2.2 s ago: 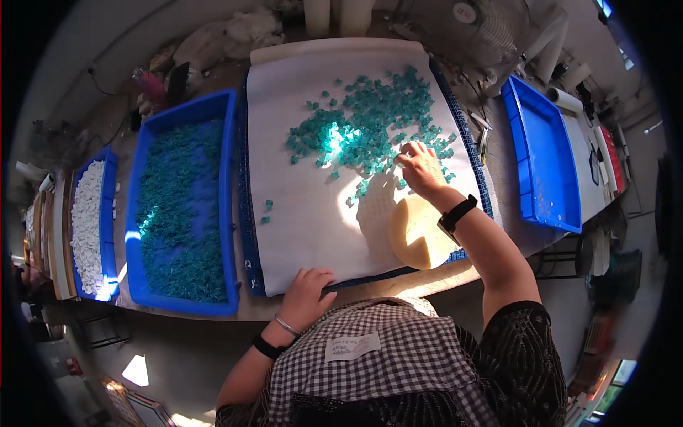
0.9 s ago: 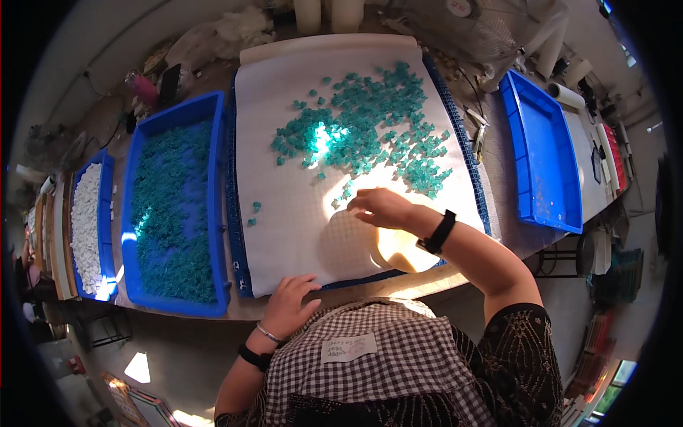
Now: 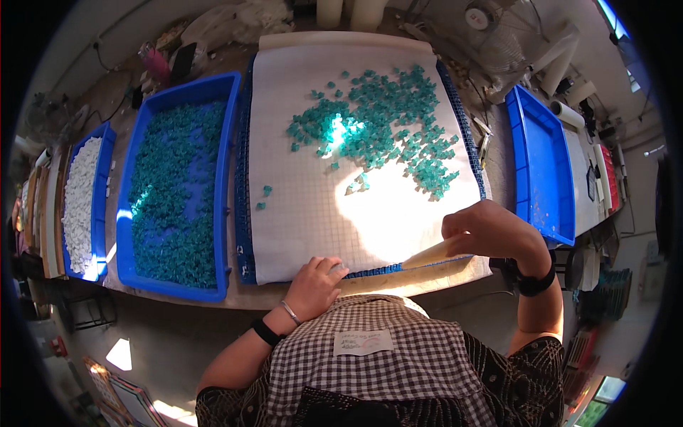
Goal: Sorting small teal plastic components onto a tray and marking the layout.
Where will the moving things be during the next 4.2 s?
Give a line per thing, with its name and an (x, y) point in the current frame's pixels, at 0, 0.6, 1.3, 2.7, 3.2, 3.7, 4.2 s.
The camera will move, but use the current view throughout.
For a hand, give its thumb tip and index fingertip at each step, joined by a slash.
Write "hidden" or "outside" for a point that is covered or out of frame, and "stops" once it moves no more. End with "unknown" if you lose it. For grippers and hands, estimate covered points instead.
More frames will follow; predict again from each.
round yellow sponge: (438, 252) (382, 231) (382, 231) (369, 207) (379, 215) stops
left hand: (338, 290)/(346, 270) (333, 298)/(341, 280) (346, 276)/(346, 264) (341, 289)/(347, 270) (270, 279)/(262, 264) (253, 261)/(238, 247) (259, 246)/(234, 228)
right hand: (452, 249)/(454, 236) (449, 207)/(453, 197) (371, 191)/(370, 180) (390, 186)/(391, 186) (484, 217)/(487, 216) (480, 229)/(479, 236) (480, 233)/(484, 235)

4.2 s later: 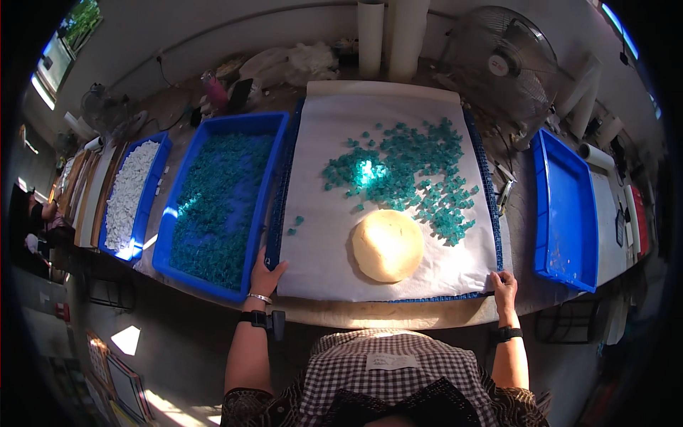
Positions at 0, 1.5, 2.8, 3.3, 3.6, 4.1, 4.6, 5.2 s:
white paper sheet: (386, 197) (386, 212) (390, 208) (390, 208) (391, 207) (389, 207) (388, 203) (384, 202)
left hand: (286, 264)/(267, 246) (277, 288)/(271, 296) (272, 284)/(267, 282) (275, 282)/(270, 279) (274, 283)/(271, 282) (276, 283)/(270, 282) stops
right hand: (493, 277)/(496, 278) (494, 288)/(496, 297) (496, 281)/(495, 283) (494, 283)/(495, 281) (494, 285)/(496, 287) stops

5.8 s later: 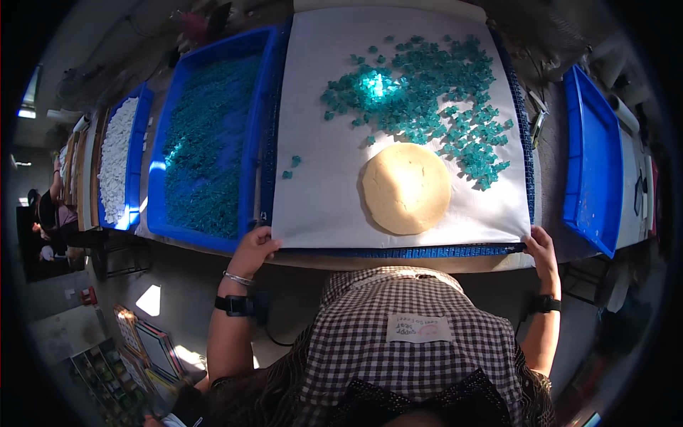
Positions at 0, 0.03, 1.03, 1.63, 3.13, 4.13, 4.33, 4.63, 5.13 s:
white paper sheet: (399, 126) (397, 124) (379, 104) (376, 109) (411, 138) (414, 134) (407, 131) stops
white paper roll: (393, 3) (393, 3) outside outside (409, 7) stops
left hand: (279, 241)/(279, 238) (278, 242)/(277, 240) (288, 254)/(284, 261) (288, 256)/(281, 264) (266, 233)/(264, 239) (273, 228)/(269, 225) (270, 232)/(267, 230) (276, 230)/(271, 230) (276, 230)/(267, 233)
right hand: (525, 234)/(524, 237) (525, 234)/(523, 236) (411, 11)/outside (399, 13)/outside (514, 236)/(515, 247) (516, 234)/(519, 225) (513, 234)/(519, 223) (515, 236)/(522, 224) (516, 236)/(519, 238)

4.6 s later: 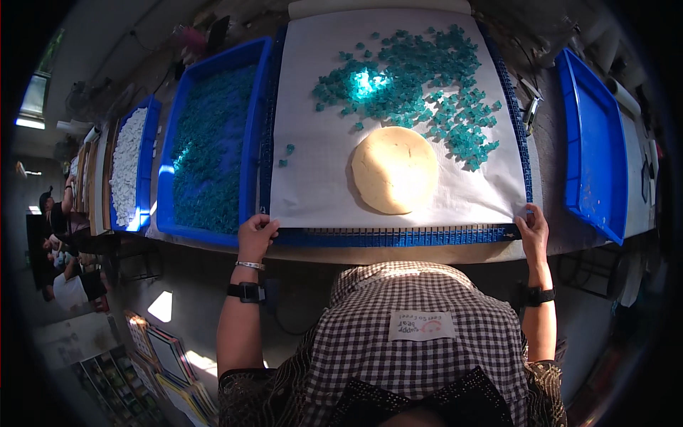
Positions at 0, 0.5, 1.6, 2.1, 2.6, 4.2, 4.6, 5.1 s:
left hand: (276, 220)/(273, 221) (277, 222)/(270, 225) (280, 223)/(271, 225) (278, 223)/(270, 227) (274, 227)/(263, 225) (302, 255)/(308, 230) (322, 264)/(325, 235) (352, 254)/(369, 241)
right hand: (518, 219)/(523, 206) (518, 219)/(522, 221) (519, 219)/(524, 225) (519, 218)/(523, 224) (514, 221)/(529, 213) (524, 218)/(531, 211) (484, 219)/(483, 198) (485, 254)/(475, 230)

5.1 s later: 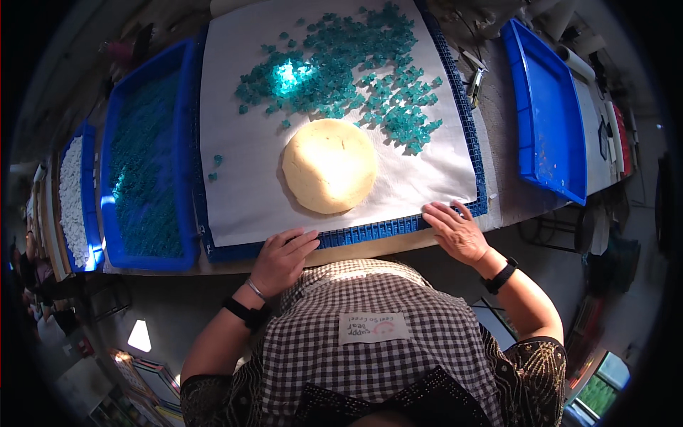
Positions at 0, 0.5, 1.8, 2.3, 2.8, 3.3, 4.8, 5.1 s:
small cutting blade: hidden hidden (467, 53) (464, 48) outside (316, 4) (273, 91) (326, 74)
pile of small teal pieces: (344, 73) (344, 73) (344, 73) (344, 73) (344, 73) (344, 73) (350, 87) (351, 93)
left hand: (301, 259)/(315, 244) (272, 259)/(275, 241) (41, 206)/(42, 196) (157, 43)/(158, 40) (214, 14)/(211, 27) (218, 17)/(213, 28) stops
right hand: (441, 237)/(426, 215) (441, 179)/(436, 165) (524, 53)/(525, 59) (470, 66)/(468, 63) (456, 11)/(456, 18) (341, 32)/(331, 32) (287, 90)/(274, 85) (339, 93)/(337, 85)

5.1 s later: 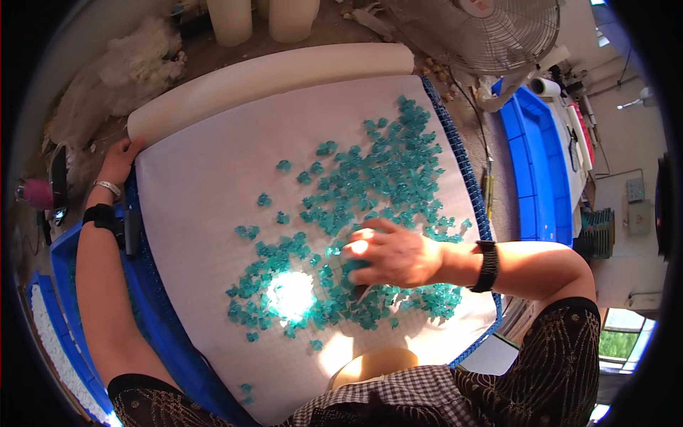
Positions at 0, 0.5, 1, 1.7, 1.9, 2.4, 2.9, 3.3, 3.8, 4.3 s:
white paper roll: (267, 75) (274, 71) (257, 82) (249, 82) (250, 81) (249, 81) (253, 82) (249, 81) (253, 80) (265, 76)
small cutting blade: (361, 291) (459, 212) (299, 101) (147, 140) (142, 146) (140, 152) (160, 139) (204, 117) (280, 88) (381, 73)
pile of small teal pieces: (352, 230) (359, 227) (365, 241) stops
left hand: (142, 137)/(140, 146) (139, 139)/(133, 151) (152, 107)/(149, 133) (151, 113)/(163, 123) (154, 113)/(162, 123) (152, 112)/(164, 124) (153, 113)/(164, 123) (149, 115)/(159, 127) (144, 118)/(153, 130) (139, 122)/(145, 134)
right hand: (367, 287)/(363, 276) (457, 213)/(452, 205) (323, 115)/(335, 112) (181, 126)/(183, 126) (170, 132)/(173, 134) (163, 141)/(166, 139) (191, 126)/(191, 127) (239, 108)/(241, 108) (310, 90)/(310, 86) (401, 80)/(395, 77)

